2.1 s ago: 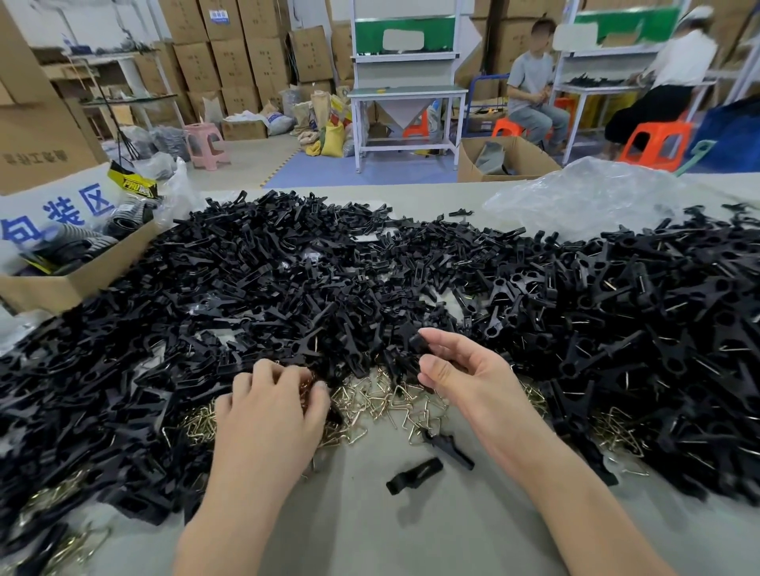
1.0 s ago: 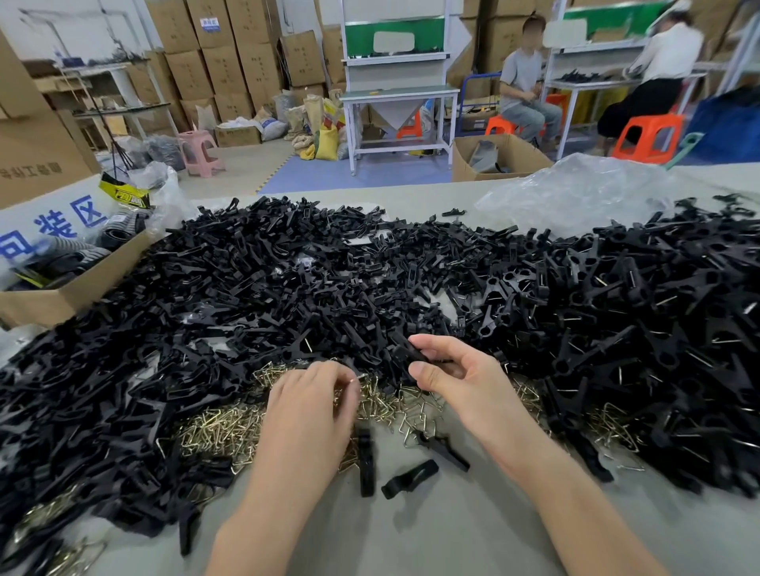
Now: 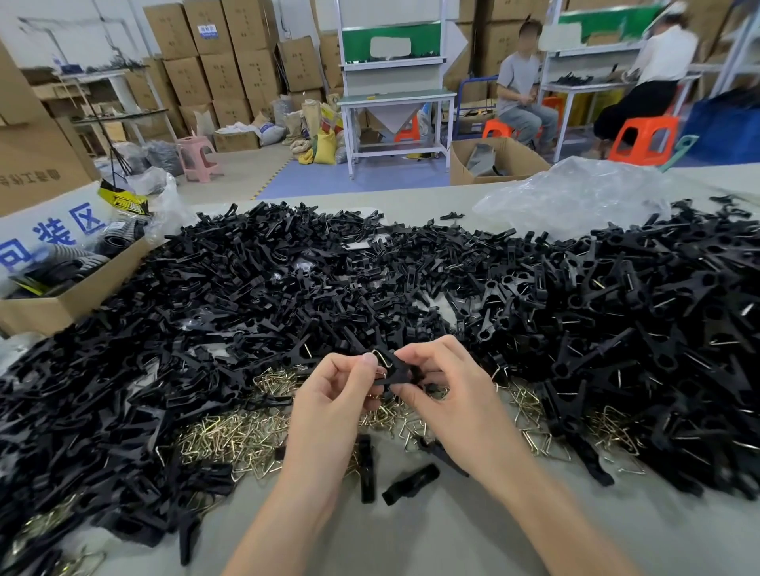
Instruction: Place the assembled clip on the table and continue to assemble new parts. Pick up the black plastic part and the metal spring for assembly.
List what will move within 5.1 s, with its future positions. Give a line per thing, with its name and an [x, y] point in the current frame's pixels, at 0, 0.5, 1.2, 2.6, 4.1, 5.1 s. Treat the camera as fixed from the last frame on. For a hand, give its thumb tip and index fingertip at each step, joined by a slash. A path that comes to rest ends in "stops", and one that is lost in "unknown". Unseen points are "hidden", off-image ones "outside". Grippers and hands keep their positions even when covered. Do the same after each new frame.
black plastic clip: [394, 368] [394, 381] [381, 394] [385, 379] hidden hidden
left hand: [372, 356]/[378, 375] [395, 379]/[390, 385] [422, 389]/[440, 387] [416, 385]/[417, 415] [355, 377]/[362, 376] [244, 383]/[241, 372]
right hand: [391, 387]/[391, 358] [390, 395]/[383, 372] [391, 411]/[369, 383] [360, 401]/[355, 352] [475, 280]/[467, 270] [375, 386]/[364, 388]

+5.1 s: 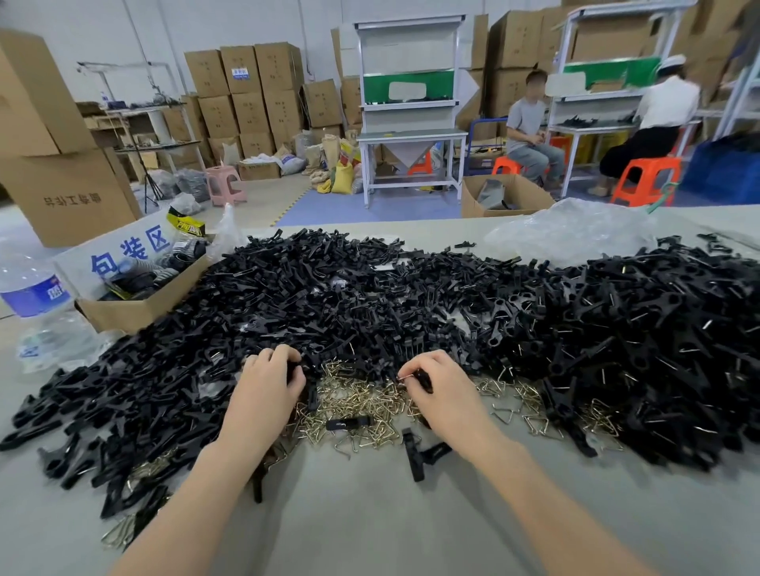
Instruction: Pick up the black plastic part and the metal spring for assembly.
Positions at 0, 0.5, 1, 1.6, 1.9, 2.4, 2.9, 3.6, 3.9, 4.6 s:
black plastic clip half: [291, 371] [324, 340] [415, 347] [412, 347] [419, 352] [404, 352] [438, 359] [421, 343] [436, 351] [439, 350]
black plastic clip: [422, 380] [427, 384] [434, 352] [435, 355] [439, 347] [429, 374] [457, 348] [441, 353] stops
left hand: [298, 372]/[295, 364] [335, 333]/[342, 324] [421, 344]/[427, 333] [422, 346]/[420, 325] [430, 353]/[430, 341] [415, 348]/[414, 321] [445, 360]/[449, 338] [419, 339]/[424, 327] [433, 347]/[439, 335] [430, 347]/[439, 336]
right hand: [405, 376]/[397, 378] [454, 389]/[411, 370] [425, 359]/[420, 349] [437, 353]/[429, 342] [438, 354]/[435, 332] [432, 378]/[429, 341] [462, 346]/[461, 319] [445, 354]/[435, 339] [448, 351]/[436, 336] [446, 352]/[442, 325]

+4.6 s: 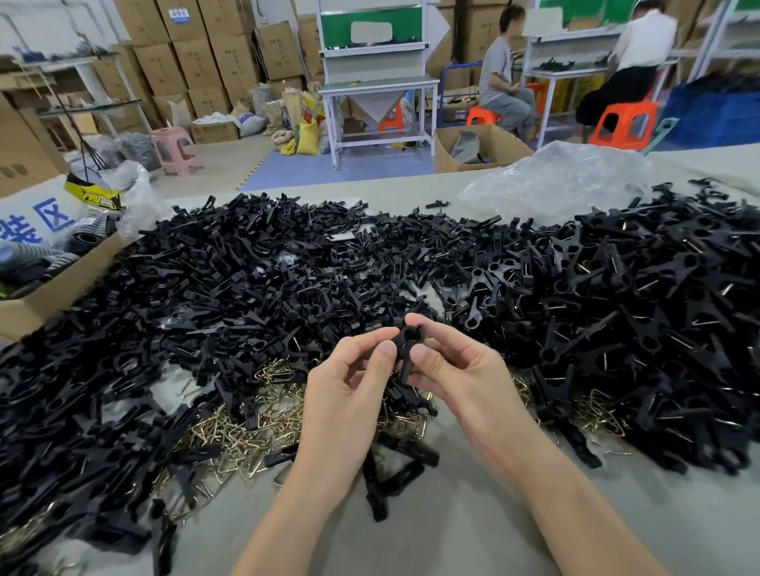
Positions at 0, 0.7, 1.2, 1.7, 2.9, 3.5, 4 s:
black plastic clip: [408, 347] [404, 351] [403, 352] [402, 348] [398, 346] [391, 347] [388, 351]
brass wire spring: hidden hidden hidden hidden [331, 348] [368, 347] [370, 350]
left hand: [389, 344]/[400, 330] [376, 344]/[391, 327] [340, 409]/[319, 384] [323, 363]/[329, 370] [329, 340]/[338, 348] [364, 344]/[379, 350] [365, 348]/[380, 360]
right hand: [409, 351]/[404, 314] [408, 357]/[401, 334] [408, 348]/[410, 329] [407, 345]/[409, 327] [402, 353]/[404, 328] [400, 360]/[400, 334] [391, 363]/[395, 336]

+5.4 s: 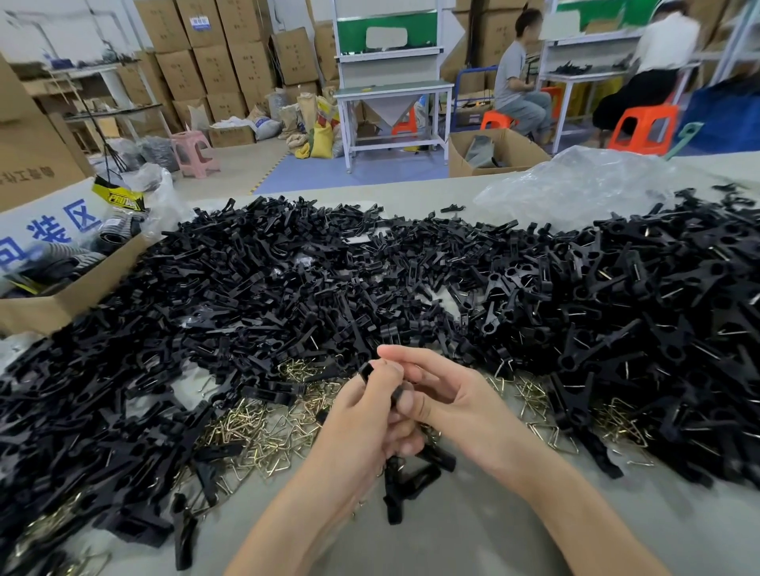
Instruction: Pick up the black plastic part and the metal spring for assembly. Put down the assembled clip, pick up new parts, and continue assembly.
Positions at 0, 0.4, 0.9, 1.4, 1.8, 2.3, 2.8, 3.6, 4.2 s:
black plastic clip: hidden hidden hidden [359, 347] [363, 360] [428, 342] [453, 334] [411, 360] [405, 355]
left hand: [402, 361]/[427, 383] [407, 357]/[414, 398] [351, 344]/[365, 343] [366, 356]/[347, 337] [375, 358]/[373, 342] [410, 350]/[419, 349] [381, 340]/[395, 344] [391, 347]/[406, 336] [390, 353]/[390, 322]
right hand: [393, 397]/[376, 349] [381, 409]/[366, 376] [485, 320]/[457, 312] [431, 359]/[415, 344] [433, 358]/[414, 344] [426, 352]/[408, 363] [444, 340]/[428, 332] [414, 370]/[394, 350] [412, 380]/[398, 346]

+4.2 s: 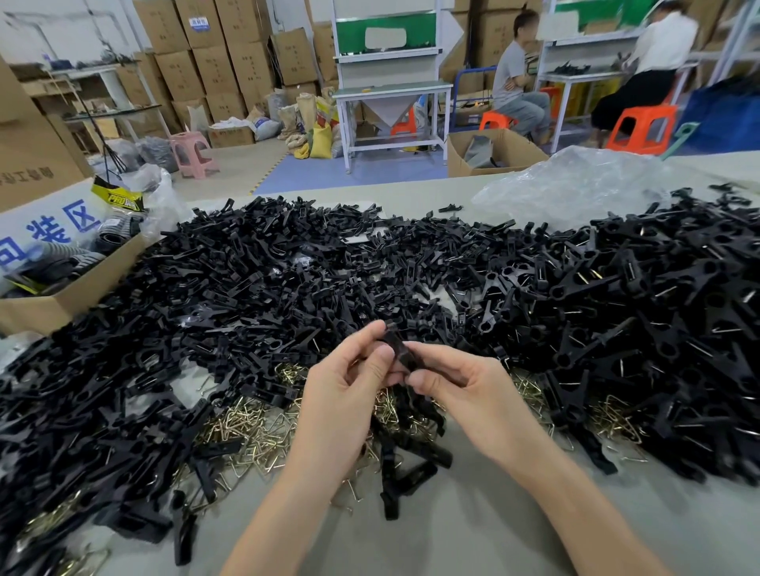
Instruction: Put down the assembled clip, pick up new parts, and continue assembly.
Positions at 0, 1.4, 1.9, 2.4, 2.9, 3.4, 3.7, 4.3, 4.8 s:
black plastic clip: [401, 353] [411, 354] [410, 353] [410, 353] [409, 352] [405, 352] [393, 360] [393, 368] [387, 398]
brass wire spring: hidden [343, 350] [331, 353] [327, 351] [329, 353] [350, 348] [373, 357] [379, 364] hidden
left hand: [386, 351]/[387, 320] [342, 363]/[344, 358] [330, 359]/[342, 337] [317, 350]/[322, 338] [327, 348]/[336, 346] [343, 354]/[355, 356] [370, 359]/[374, 371] [384, 371]/[394, 373] [394, 399]/[409, 380]
right hand: [408, 378]/[395, 344] [413, 364]/[414, 336] [413, 364]/[411, 336] [413, 365]/[413, 337] [414, 366]/[412, 338] [412, 364]/[405, 336] [398, 377]/[391, 346] [401, 380]/[390, 351] [382, 405]/[359, 390]

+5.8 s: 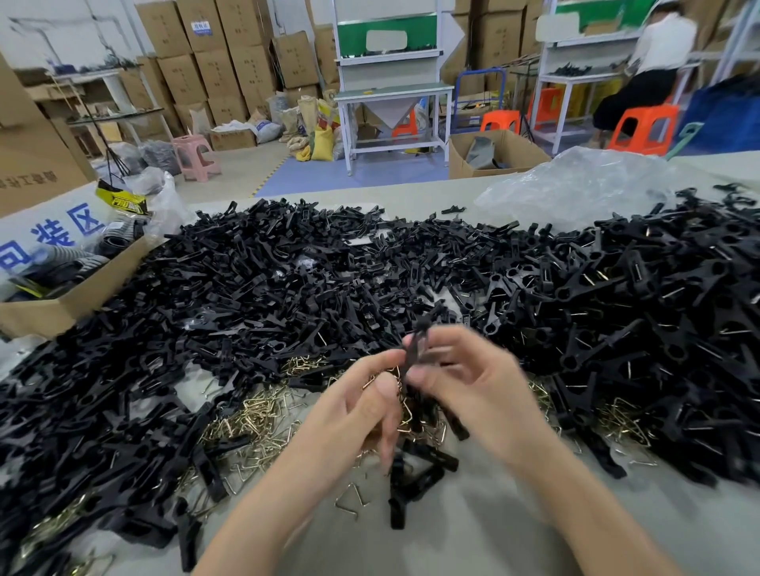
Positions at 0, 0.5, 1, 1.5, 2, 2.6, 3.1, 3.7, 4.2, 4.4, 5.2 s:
black plastic clip half: hidden hidden [428, 372] [438, 346] [441, 355] [435, 344] [404, 363] [408, 359] stops
black plastic clip half: hidden hidden hidden hidden [352, 360] [344, 363] [379, 363] [371, 353] [384, 373] [393, 371] [393, 362]
left hand: [400, 380]/[417, 358] [331, 378]/[320, 352] [320, 375]/[319, 352] [322, 376]/[326, 349] [347, 372]/[348, 343] [364, 362]/[362, 363] [382, 365]/[394, 355] [374, 358]/[382, 335] [388, 362]/[400, 355] [389, 366]/[404, 353] [383, 365]/[397, 346]
right hand: [404, 372]/[407, 344] [416, 371]/[407, 342] [411, 381]/[412, 368] [433, 354]/[428, 329] [439, 349]/[423, 329] [432, 353]/[428, 322] [404, 378]/[399, 334] [405, 376]/[401, 331] [407, 371]/[406, 337] [411, 371]/[409, 335] [409, 370]/[411, 331]

